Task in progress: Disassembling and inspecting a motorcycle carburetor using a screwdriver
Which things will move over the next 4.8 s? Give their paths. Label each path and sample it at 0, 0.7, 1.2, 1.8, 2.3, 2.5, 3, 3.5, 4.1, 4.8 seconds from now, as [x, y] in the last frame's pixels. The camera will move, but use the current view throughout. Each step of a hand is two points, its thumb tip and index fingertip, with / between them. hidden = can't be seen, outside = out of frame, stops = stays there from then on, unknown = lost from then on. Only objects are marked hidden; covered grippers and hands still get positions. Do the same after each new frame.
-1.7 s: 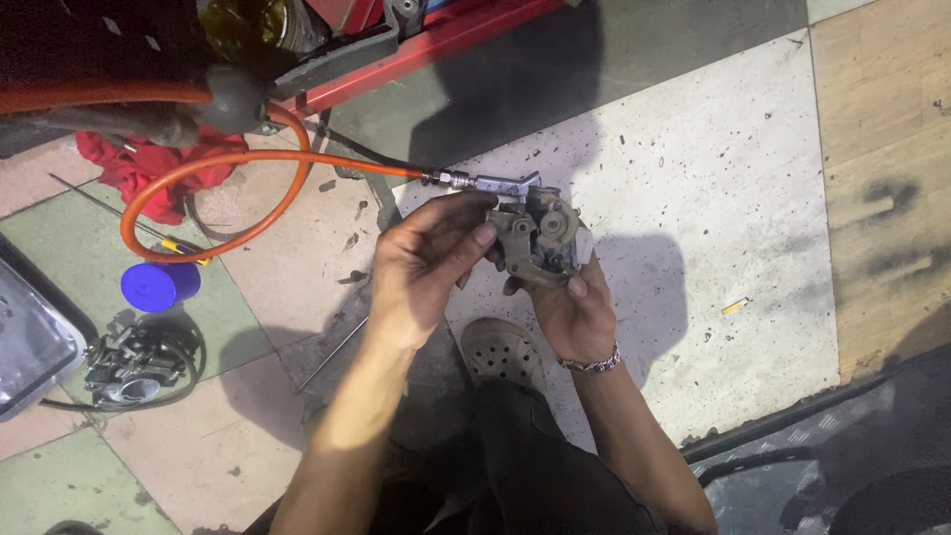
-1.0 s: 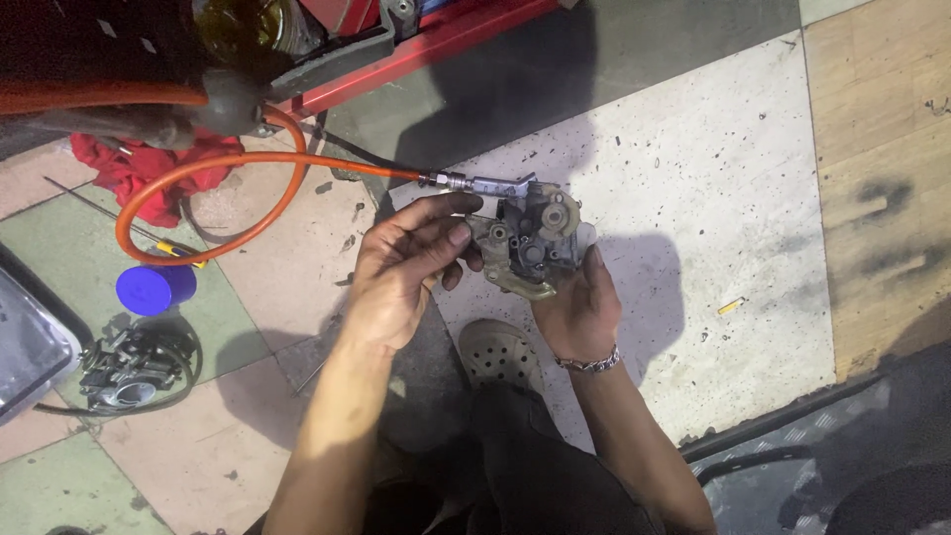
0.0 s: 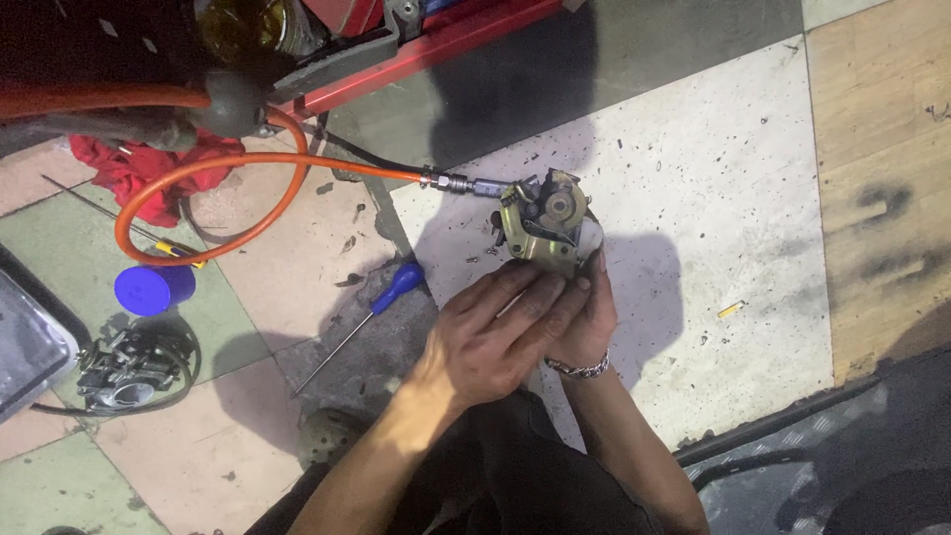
dirty old carburetor: [553, 223] [551, 224] [534, 252] [531, 255] [533, 260] [533, 259] [534, 260] [524, 257] [437, 295] [526, 349]
brass-colored metal bracket: [530, 244] [538, 244] [521, 280] [518, 283] [523, 290] [522, 289] [524, 288] [514, 285] [434, 322] [516, 370]
left hand: [552, 320]/[581, 296] [550, 303]/[568, 287] [489, 258]/[486, 235] [490, 260]/[487, 240] [496, 269]/[495, 253] [496, 267]/[496, 252] [495, 268]/[497, 262] [479, 267]/[482, 262] [387, 316]/[391, 310] [415, 309]/[421, 301]
right hand: [601, 256]/[561, 218] [601, 265]/[557, 233] [570, 276]/[523, 246] [570, 274]/[540, 226] [551, 301]/[545, 220] [551, 300]/[537, 227] [554, 290]/[536, 238] [562, 290]/[537, 240] [469, 316]/[463, 268] [524, 370]/[512, 348]

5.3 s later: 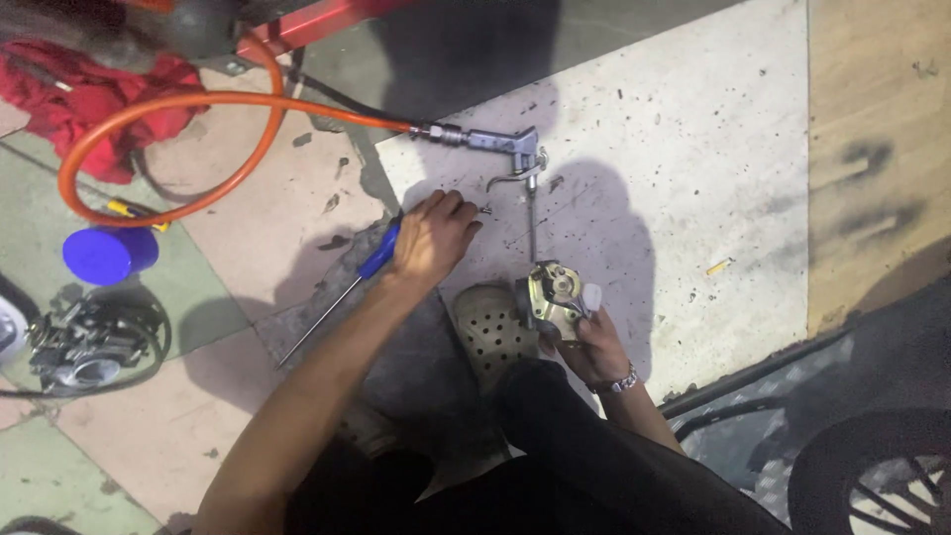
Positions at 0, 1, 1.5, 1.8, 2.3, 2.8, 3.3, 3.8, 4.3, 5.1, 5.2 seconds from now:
dirty old carburetor: [562, 297] [568, 286] [557, 294] [556, 290] [558, 275] [560, 272] [547, 266] stops
brass-colored metal bracket: [548, 309] [565, 311] [559, 324] [558, 325] hidden hidden hidden hidden hidden hidden hidden
left hand: [475, 227]/[469, 217] [560, 312]/[574, 293] [566, 317]/[575, 309] [564, 319]/[574, 318] [556, 308]/[566, 303] [561, 316]/[574, 288] [534, 279]/[532, 237] [526, 267]/[528, 231] [524, 267]/[528, 236] [537, 276]/[536, 241] [532, 280]/[537, 249]
right hand: [575, 322]/[554, 289] [577, 321]/[562, 252] [565, 340]/[552, 255] [558, 343]/[560, 251] [551, 339]/[559, 239] [584, 278]/[551, 235] [586, 251]/[526, 257] [580, 246]/[528, 253] [580, 246]/[527, 255] [576, 252]/[543, 242] [575, 249]/[548, 237]

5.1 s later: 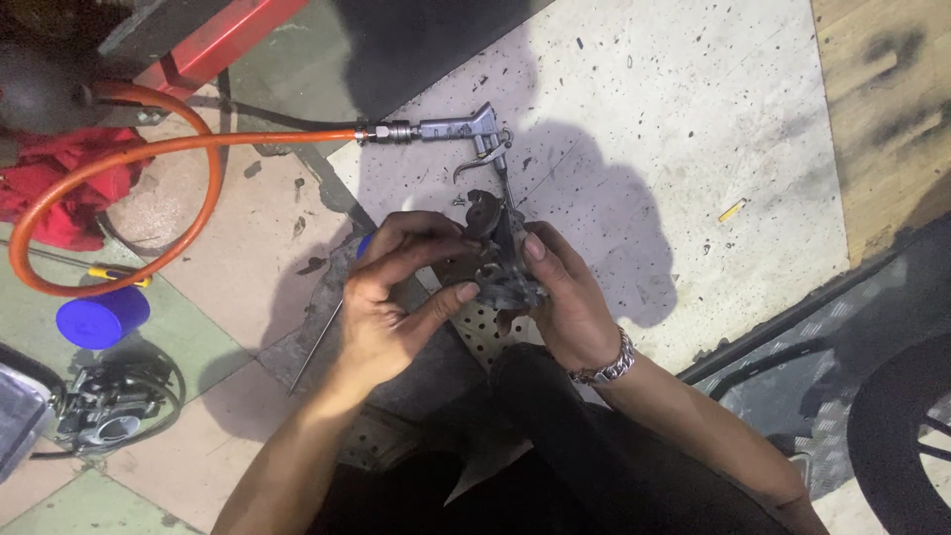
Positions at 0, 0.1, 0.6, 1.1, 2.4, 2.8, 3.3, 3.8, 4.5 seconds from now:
dirty old carburetor: [501, 260] [498, 260] [493, 259] [493, 261] [484, 226] [480, 223] [480, 222] [478, 232] [467, 230]
blue-handled screwdriver: [331, 320] [331, 320] [331, 320] [331, 320] [179, 373] [207, 391] [235, 423] [270, 399] [283, 353]
brass-colored metal bracket: hidden hidden [460, 279] [481, 297] [461, 250] [454, 245] [451, 241] [444, 245] [442, 258]
left hand: [477, 287]/[469, 249] [474, 292]/[470, 258] [483, 316]/[488, 283] [492, 314]/[477, 258] [121, 383]/[177, 360] [180, 422]/[219, 362] [223, 448]/[220, 388] [263, 459]/[236, 375] [394, 311]/[363, 254]
right hand: [531, 245]/[504, 233] [526, 243]/[511, 225] [508, 301]/[500, 218] [509, 300]/[488, 217] [489, 265]/[500, 180] [482, 260]/[497, 174] [480, 263]/[495, 175] [476, 272]/[487, 186] [480, 257]/[479, 191]

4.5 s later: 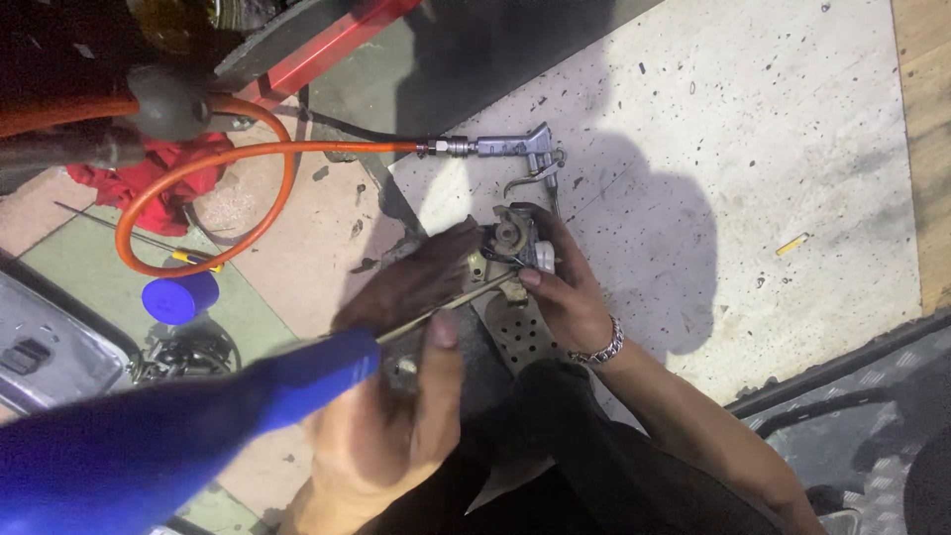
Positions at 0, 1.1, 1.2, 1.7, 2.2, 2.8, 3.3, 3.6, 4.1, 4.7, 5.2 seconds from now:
blue-handled screwdriver: [349, 354] [346, 361] [270, 389] [413, 206] [409, 203] [409, 195] [160, 426] [213, 380] [193, 416] [259, 405] [284, 348]
brass-colored metal bracket: [487, 272] [496, 270] [494, 269] [514, 281] [510, 286] [513, 279] [517, 272] [512, 281] [512, 282] [492, 268] [497, 249]
left hand: [448, 326]/[426, 272] [430, 329]/[459, 264] [368, 345]/[358, 321] [482, 258]/[470, 245] [479, 252]/[472, 239] [439, 242]/[449, 236] [193, 403]/[270, 388] [266, 362]/[294, 349] [221, 417]/[246, 386] [339, 365]/[354, 337] [368, 303]/[331, 285]
right hand: [525, 274]/[529, 210] [530, 275]/[535, 207] [531, 276]/[533, 209] [553, 279]/[538, 203] [552, 294]/[531, 213] [541, 300]/[534, 209] [550, 307]/[549, 213] [545, 337]/[541, 214] [535, 345]/[533, 214] [507, 325]/[548, 204] [494, 311]/[551, 197]

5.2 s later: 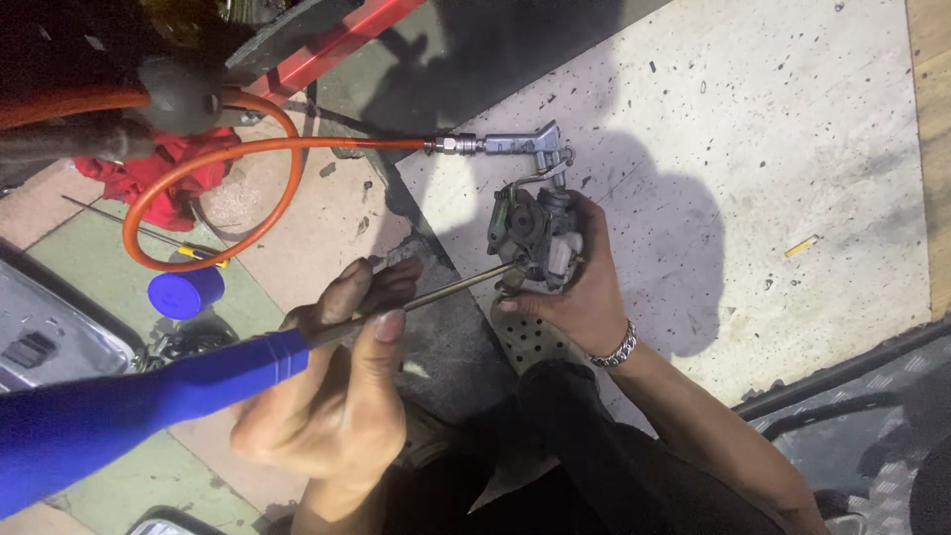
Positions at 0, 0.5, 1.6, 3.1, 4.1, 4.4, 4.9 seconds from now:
dirty old carburetor: [536, 241] [540, 238] [609, 243] [577, 95] [501, 90] stops
blue-handled screwdriver: [297, 348] [416, 419] [411, 412] [439, 304] stops
brass-colored metal bracket: [508, 250] [511, 240] [576, 250] [540, 103] hidden hidden hidden
left hand: [382, 304]/[345, 285] [537, 372]/[530, 332] [378, 483]/[394, 408] [510, 225]/[513, 207] outside [182, 498]/[197, 507] [52, 404]/[56, 394]
right hand: [504, 312]/[564, 198] [533, 287]/[558, 207] [581, 288]/[636, 199] [542, 129]/[597, 55] [491, 126]/[530, 60] [263, 336]/[197, 289] [271, 501]/[239, 475]

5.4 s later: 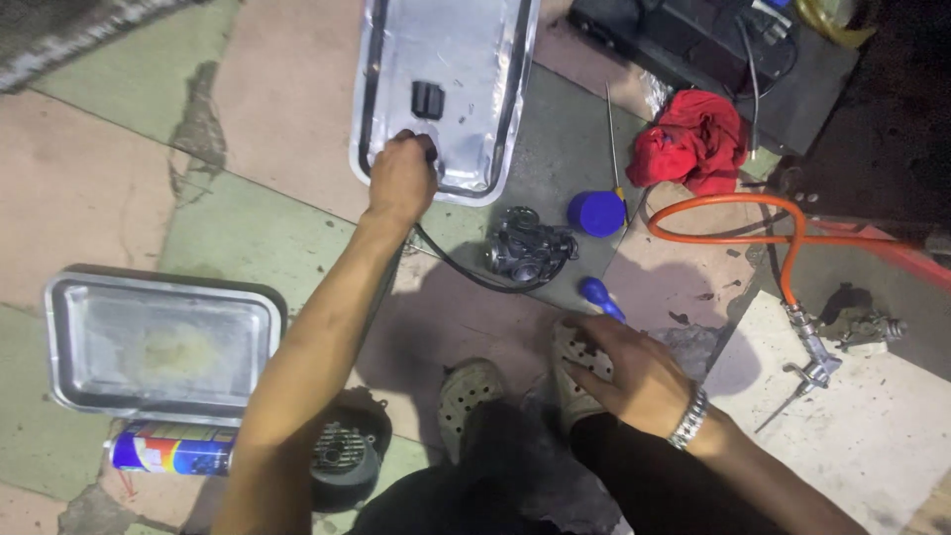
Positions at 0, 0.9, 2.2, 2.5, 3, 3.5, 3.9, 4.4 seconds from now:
silver carburetor with black hose: [529, 247] [531, 246] [564, 311] [562, 310] [559, 304] [558, 315] [554, 315] [562, 305]
left hand: [419, 168]/[438, 161] [514, 239]/[503, 230] [549, 323]/[545, 280] [562, 318]/[559, 266] [548, 324]/[543, 270] [553, 332]/[558, 278] [551, 330]/[558, 276] [565, 322]/[545, 279]
right hand: [572, 371]/[567, 322] [560, 252]/[563, 228] [578, 315]/[576, 284] [572, 314]/[571, 281] [567, 325]/[568, 273] [565, 334]/[565, 283] [563, 332]/[557, 288] [555, 327]/[573, 271]

